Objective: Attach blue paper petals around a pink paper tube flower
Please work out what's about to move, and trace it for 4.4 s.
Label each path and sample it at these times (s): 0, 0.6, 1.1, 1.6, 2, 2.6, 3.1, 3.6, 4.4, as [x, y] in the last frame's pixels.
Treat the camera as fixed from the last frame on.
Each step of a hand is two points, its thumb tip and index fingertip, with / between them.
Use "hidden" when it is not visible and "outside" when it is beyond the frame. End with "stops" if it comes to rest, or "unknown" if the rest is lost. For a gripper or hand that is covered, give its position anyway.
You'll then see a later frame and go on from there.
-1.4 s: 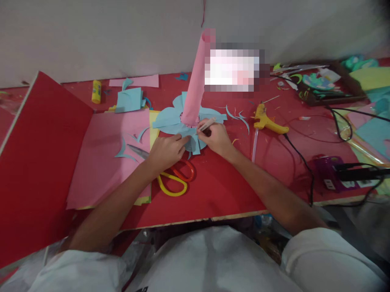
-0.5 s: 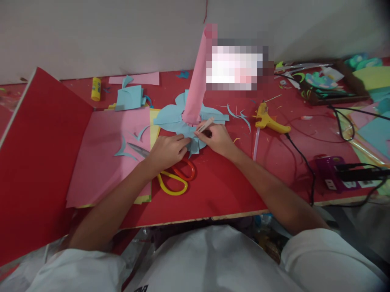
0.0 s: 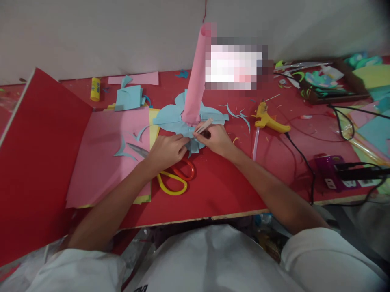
white pen: [204, 127] [211, 123] [207, 129] [204, 131] [204, 131] [203, 130] [205, 129] [204, 130] [203, 132]
right hand: [192, 132]/[194, 134] [196, 131]/[202, 134] [197, 138]/[200, 138] [194, 138]/[198, 140] [194, 138]/[198, 140] [194, 138]/[198, 140] [193, 138]/[197, 140] [196, 138]/[200, 140] [195, 141]/[197, 143]

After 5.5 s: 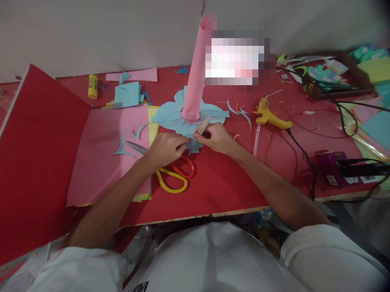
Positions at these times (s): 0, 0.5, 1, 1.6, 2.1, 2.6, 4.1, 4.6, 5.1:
white pen: [203, 127] [203, 127] [203, 126] [204, 126] [203, 128] [210, 122] [243, 109] [227, 116] [215, 122]
left hand: [181, 143]/[188, 145] [181, 144]/[188, 144] [181, 143]/[188, 143] [181, 143]/[188, 144] [181, 143]/[189, 144] [181, 140]/[189, 139] [200, 97]/[196, 81] [200, 100]/[184, 85] [187, 141]/[192, 133]
right hand: [193, 136]/[195, 139] [193, 136]/[196, 139] [193, 137]/[196, 140] [192, 136]/[195, 139] [192, 137]/[194, 139] [198, 130]/[201, 134] [227, 102]/[224, 112] [212, 116]/[208, 120] [202, 123]/[199, 125]

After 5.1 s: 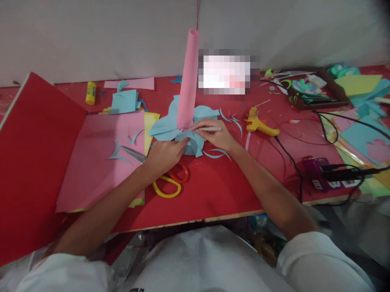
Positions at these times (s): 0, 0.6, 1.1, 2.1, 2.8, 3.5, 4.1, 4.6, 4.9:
left hand: [181, 146]/[187, 139] [178, 148]/[186, 140] [178, 148]/[186, 139] [178, 148]/[188, 142] [178, 149]/[186, 144] [180, 152]/[189, 149] stops
right hand: [195, 130]/[193, 131] [192, 134]/[196, 134] [194, 133]/[198, 133] [194, 134]/[199, 135] [197, 136]/[202, 137] [198, 140]/[203, 141] [196, 141]/[202, 141] stops

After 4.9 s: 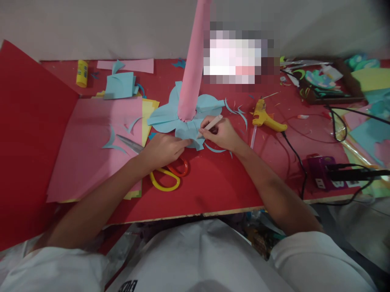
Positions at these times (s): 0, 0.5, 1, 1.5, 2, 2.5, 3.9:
white pen: [211, 124] [212, 125] [212, 124] [210, 125] [212, 124] [229, 112] [207, 125]
left hand: [179, 144]/[189, 142] [179, 144]/[190, 143] [179, 144]/[190, 142] [179, 144]/[189, 142] [179, 145]/[189, 143] [191, 90]/[182, 45] [185, 146]/[194, 139]
right hand: [196, 132]/[203, 133] [197, 133]/[204, 134] [198, 132]/[204, 134] [196, 135]/[202, 134] [197, 132]/[204, 134] [216, 109]/[217, 118] [195, 129]/[198, 127]

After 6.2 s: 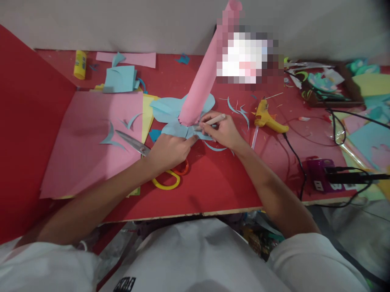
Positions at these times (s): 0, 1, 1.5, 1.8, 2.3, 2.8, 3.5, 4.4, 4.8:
pink paper tube flower with blue petals: [193, 104] [192, 104] [192, 104] [192, 104] [192, 104] [200, 96] [200, 95] [196, 77] [198, 99]
white pen: [213, 121] [214, 119] [214, 119] [213, 120] [220, 116] [240, 108] [242, 108] [249, 121] [237, 115]
left hand: [186, 144]/[195, 137] [185, 144]/[196, 136] [185, 144]/[196, 137] [186, 144]/[196, 137] [186, 144]/[194, 139] [210, 94]/[205, 67] [205, 99]/[204, 69] [206, 71]/[202, 16] [203, 101]/[208, 71]
right hand: [199, 123]/[200, 126] [200, 121]/[203, 125] [201, 120]/[203, 125] [199, 122]/[201, 125] [206, 116]/[207, 121] [229, 101]/[226, 109] [229, 102]/[225, 110] [237, 110]/[233, 113] [223, 109]/[220, 117]

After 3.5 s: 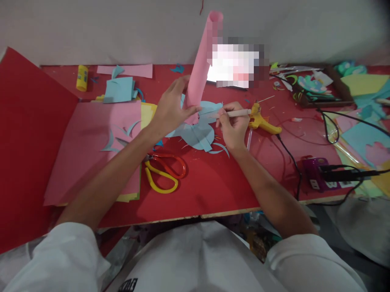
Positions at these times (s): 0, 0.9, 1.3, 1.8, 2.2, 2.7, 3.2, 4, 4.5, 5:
pink paper tube flower with blue petals: [194, 102] [187, 89] [192, 107] [191, 107] [190, 107] [190, 111] stops
white pen: [233, 114] [239, 126] [228, 121] [219, 120] [216, 120] [205, 126] stops
left hand: [198, 106]/[197, 79] [195, 84]/[189, 37] [195, 109]/[199, 81] [201, 113]/[198, 88] [195, 137]/[190, 135] [195, 146]/[188, 142] [192, 144]/[186, 144] stops
right hand: [220, 108]/[218, 115] [227, 116]/[224, 118] [215, 116]/[213, 122] [204, 119]/[205, 125] [202, 121]/[204, 122] [195, 130]/[199, 130] [197, 130]/[201, 129] [196, 130]/[202, 130] stops

